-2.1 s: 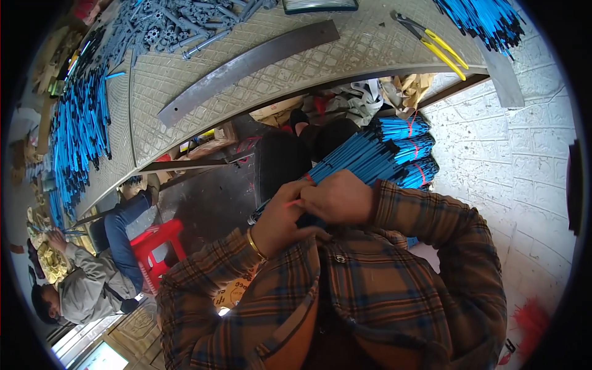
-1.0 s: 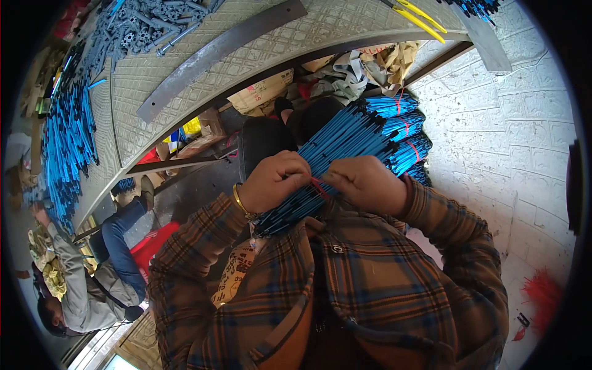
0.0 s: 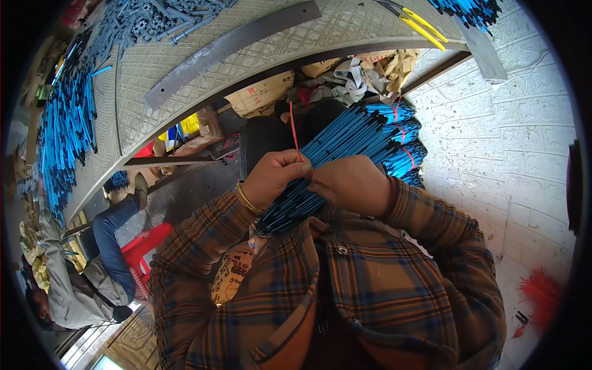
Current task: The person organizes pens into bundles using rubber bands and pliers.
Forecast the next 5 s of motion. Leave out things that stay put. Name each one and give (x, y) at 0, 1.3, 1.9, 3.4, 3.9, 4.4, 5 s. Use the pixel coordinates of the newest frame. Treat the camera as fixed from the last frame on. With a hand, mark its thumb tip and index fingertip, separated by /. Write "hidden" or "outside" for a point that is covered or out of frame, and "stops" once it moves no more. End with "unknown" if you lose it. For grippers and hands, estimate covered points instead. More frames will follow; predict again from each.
red tie band: (304, 166) (321, 179) (326, 153) hidden hidden hidden hidden
left hand: (308, 166)/(311, 172) (315, 173)/(315, 172) (329, 171)/(327, 177) (325, 178)/(322, 169) (324, 182)/(323, 179) stops
right hand: (317, 189)/(325, 183) (336, 206)/(335, 203) (338, 200)/(337, 196) (337, 186)/(333, 178) (337, 187)/(330, 181) (338, 161)/(329, 154) (337, 160)/(329, 155)

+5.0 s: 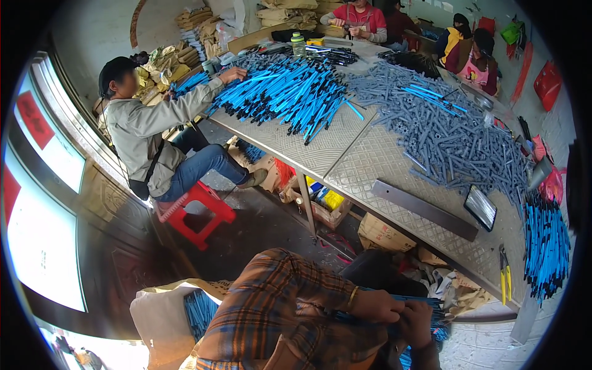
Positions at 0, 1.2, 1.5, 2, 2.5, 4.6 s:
large tied bundle of blue sticks: (388, 310) (387, 311) (389, 312) (394, 311) (384, 314) outside
left hand: (384, 323)/(388, 317) (363, 318)/(366, 316) (372, 319)/(375, 317) (371, 323)/(374, 318) (369, 318)/(388, 294) (367, 179)/(363, 178)
right hand: (400, 318)/(400, 312) (397, 316)/(403, 302) (397, 323)/(398, 308) (389, 320)/(390, 313) (381, 334)/(385, 299) (366, 362)/(371, 359)

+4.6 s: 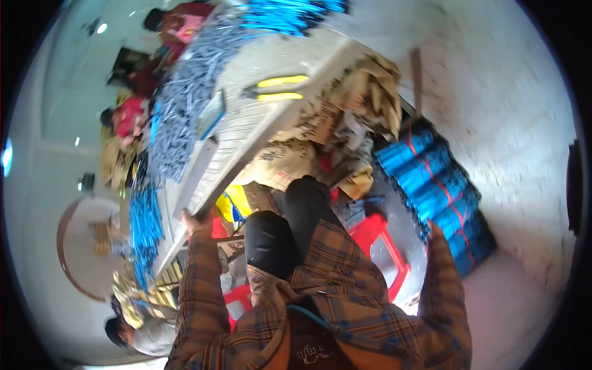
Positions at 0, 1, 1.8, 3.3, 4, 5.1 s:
large tied bundle of blue sticks: (453, 213) (416, 200) stops
fanned bunch of blue black-tipped sticks: hidden hidden hidden (143, 127) (156, 192) (170, 232)
left hand: (185, 208)/(192, 205) (162, 217)/(167, 207) (160, 148)/(162, 147) (140, 178)/(138, 169) (129, 207)/(131, 203) (165, 225)/(167, 209)
right hand: (422, 226)/(423, 218) (276, 173)/(274, 169) (181, 160)/(172, 159) (166, 119)/(158, 111) (203, 192)/(211, 187) (290, 39)/(287, 29)

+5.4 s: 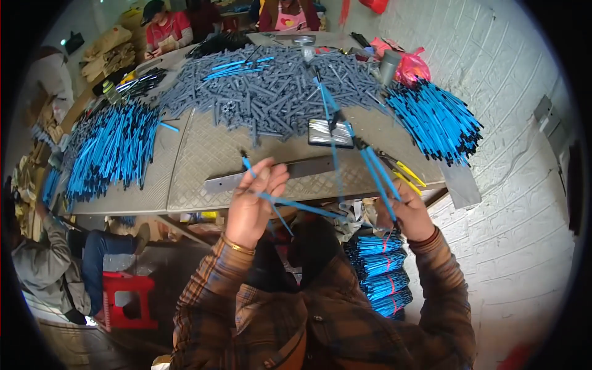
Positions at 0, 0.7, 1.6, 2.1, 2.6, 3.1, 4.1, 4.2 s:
fanned bunch of blue black-tipped sticks: (268, 196) (278, 196) (304, 221) (270, 188) (288, 225) (271, 232) (292, 195) (292, 193)
left hand: (261, 173)/(269, 162) (251, 176)/(255, 172) (298, 217)/(316, 201) (272, 176)/(269, 161) (265, 231)/(273, 216) (273, 240)/(282, 238) (283, 179)/(273, 168) (283, 178)/(274, 167)
right hand: (388, 197)/(390, 197) (354, 218)/(340, 213) (418, 136)/(421, 137) (352, 231)/(352, 228) (397, 181)/(397, 168) (444, 138)/(447, 138) (369, 224)/(370, 211) (369, 224)/(371, 211)

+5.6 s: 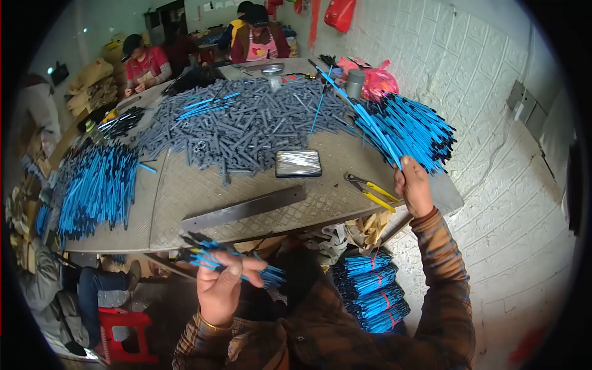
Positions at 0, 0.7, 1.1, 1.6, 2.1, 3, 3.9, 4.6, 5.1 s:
fanned bunch of blue black-tipped sticks: (233, 262) (236, 257) (221, 256) (210, 258) (204, 259) (217, 261) (216, 235) (237, 246) (222, 231)
left hand: (233, 267)/(232, 253) (211, 260)/(209, 239) (228, 262)/(219, 249) (190, 258)/(188, 246) (206, 260)/(195, 248) (220, 264)/(215, 252) (213, 226)/(204, 213) (241, 256)/(247, 238) (236, 231)/(228, 212)
right hand: (406, 156)/(397, 167) (396, 174)/(397, 170) (417, 155)/(423, 153) (418, 146)/(424, 145) (413, 157)/(420, 159) (407, 133)/(410, 133) (316, 253)/(317, 245) (401, 153)/(407, 154) (358, 197)/(356, 182)

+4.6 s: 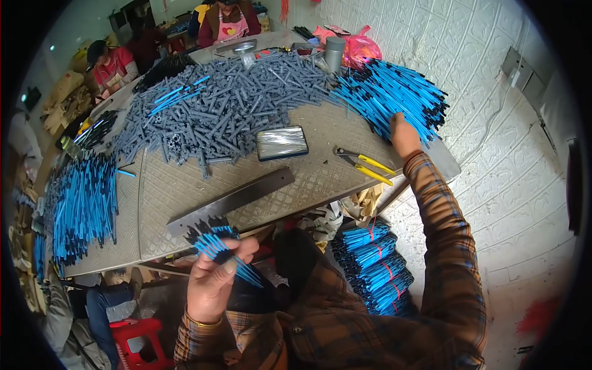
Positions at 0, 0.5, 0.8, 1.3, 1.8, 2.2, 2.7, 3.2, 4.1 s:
fanned bunch of blue black-tipped sticks: (225, 252) (205, 239) (207, 245) (197, 274) (198, 282) (202, 260) (207, 274) (223, 307) (247, 308)
left hand: (231, 263)/(234, 241) (220, 237)/(209, 216) (217, 235)/(208, 226) (208, 262)/(198, 255) (197, 276)/(189, 271) (210, 249)/(208, 244) (222, 288)/(229, 277) (217, 312)/(227, 315) (255, 281)/(262, 277)
right hand: (390, 122)/(396, 123) (351, 177)/(347, 161) (308, 248)/(300, 230) (312, 279)/(312, 271) (295, 301)/(288, 294) (289, 269)/(280, 254) (296, 256)/(290, 243) (280, 311)/(246, 264) (302, 316)/(263, 261)

